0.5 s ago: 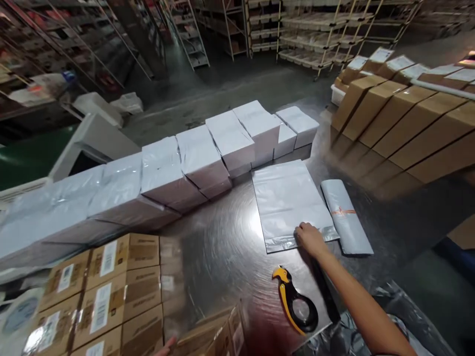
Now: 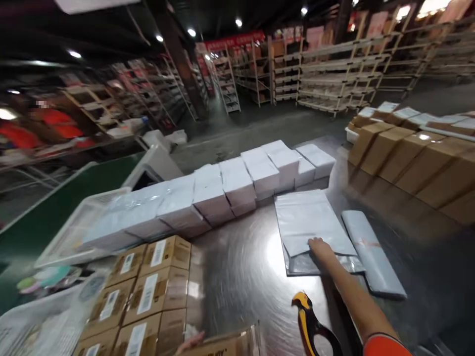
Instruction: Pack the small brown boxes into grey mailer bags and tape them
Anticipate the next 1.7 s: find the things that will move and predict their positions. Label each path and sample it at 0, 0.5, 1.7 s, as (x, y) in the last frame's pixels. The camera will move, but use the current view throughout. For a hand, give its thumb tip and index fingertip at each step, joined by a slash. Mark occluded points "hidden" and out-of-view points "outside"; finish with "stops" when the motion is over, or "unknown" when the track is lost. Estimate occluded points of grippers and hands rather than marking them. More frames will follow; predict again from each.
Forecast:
grey mailer bag: (312, 227) (287, 258) (72, 190)
right hand: (316, 245)/(312, 245) (281, 235)/(272, 228) (195, 283)/(199, 272)

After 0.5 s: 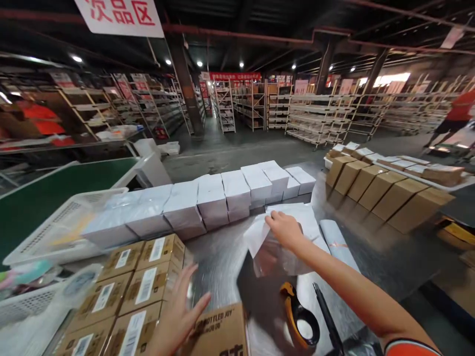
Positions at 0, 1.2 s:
grey mailer bag: (278, 242) (148, 173)
right hand: (275, 225)/(268, 221) (222, 243)/(222, 239)

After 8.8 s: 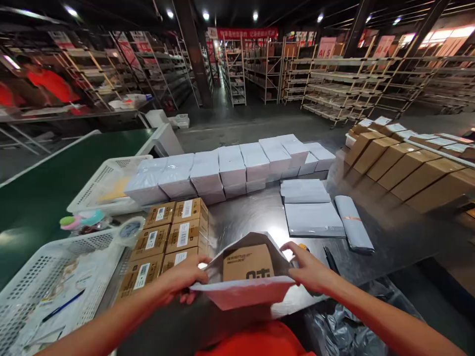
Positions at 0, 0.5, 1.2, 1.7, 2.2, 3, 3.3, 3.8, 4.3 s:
small brown printed box: (248, 267) (243, 263) (243, 282) (238, 275) (232, 278) (235, 273) (234, 277) stops
grey mailer bag: (245, 282) (242, 278) (244, 289) (240, 287) (236, 286) (236, 285) (234, 285) stops
left hand: (208, 283)/(215, 266) (199, 275)/(198, 268) (223, 272)/(226, 278) (226, 267)/(226, 273) (201, 278)/(211, 266) (202, 263)/(211, 270) (200, 266)/(207, 267) (198, 268)/(201, 267) (200, 270)/(200, 269)
right hand: (290, 274)/(278, 253) (285, 258)/(283, 249) (271, 263)/(275, 266) (243, 261)/(239, 266) (225, 263)/(234, 263) (216, 254)/(210, 256) (202, 268)/(201, 261) (189, 274)/(200, 262) (193, 268)/(201, 264)

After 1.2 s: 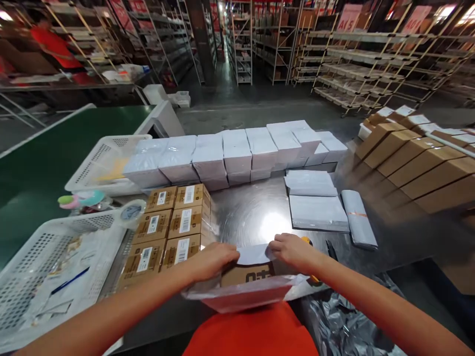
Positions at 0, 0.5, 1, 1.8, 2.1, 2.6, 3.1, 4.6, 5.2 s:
small brown printed box: (249, 275) (244, 269) (238, 271) (242, 267) (240, 272) (239, 276) (239, 276) (250, 273) (250, 272)
grey mailer bag: (249, 282) (246, 280) (242, 279) (242, 280) (240, 281) (238, 282) (240, 283) (246, 285) (248, 283)
left hand: (229, 264)/(231, 269) (232, 259)/(231, 265) (206, 270)/(216, 257) (208, 256)/(216, 262) (206, 259)/(212, 259) (204, 262)/(206, 259) (205, 264)/(205, 261) (198, 270)/(196, 263) (205, 265)/(204, 269)
right hand: (277, 257)/(281, 260) (249, 255)/(245, 259) (231, 256)/(239, 255) (222, 247)/(216, 248) (208, 260)/(206, 253) (194, 267)/(206, 255) (198, 260)/(206, 257) (351, 340)/outside (294, 283)/(296, 276)

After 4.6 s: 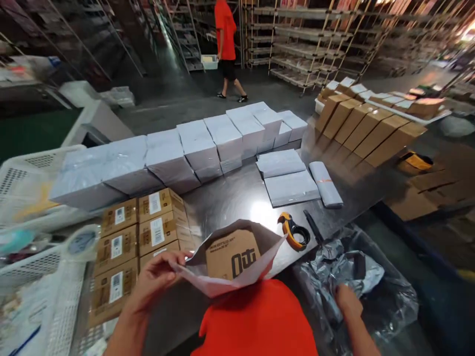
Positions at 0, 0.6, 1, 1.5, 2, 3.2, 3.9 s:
small brown printed box: (233, 257) (231, 256) (247, 242) (240, 251) hidden hidden hidden
left hand: (174, 274)/(173, 267) (180, 266)/(182, 270) unknown
right hand: (331, 278)/(336, 290) (273, 251)/(275, 245) (279, 241)/(277, 243) (284, 246)/(279, 253) (282, 244)/(278, 253) (279, 241)/(273, 240) (285, 228)/(272, 242)

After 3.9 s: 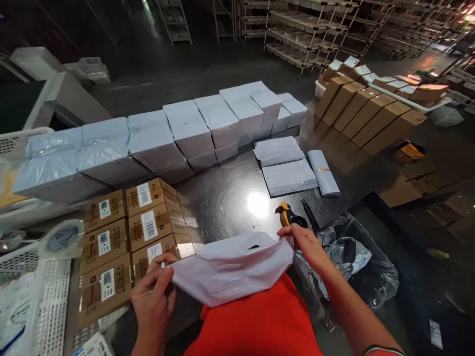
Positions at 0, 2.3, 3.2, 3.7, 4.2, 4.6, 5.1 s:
grey mailer bag: (234, 269) (236, 263) (239, 227) (244, 220) (242, 223) (236, 221) (242, 224)
yellow and black tape dispenser: (291, 218) (291, 218) (295, 219) (281, 192) (282, 216) (284, 239) (290, 244)
left hand: (174, 265)/(172, 281) (201, 256)/(198, 266) (239, 193)/(234, 184) (250, 196)/(249, 200) (246, 192)/(244, 195) (245, 191)/(242, 195) (257, 272)/(256, 273)
right hand: (292, 223)/(276, 236) (267, 237)/(269, 235) (288, 236)/(289, 225) (278, 202)/(278, 195) unknown

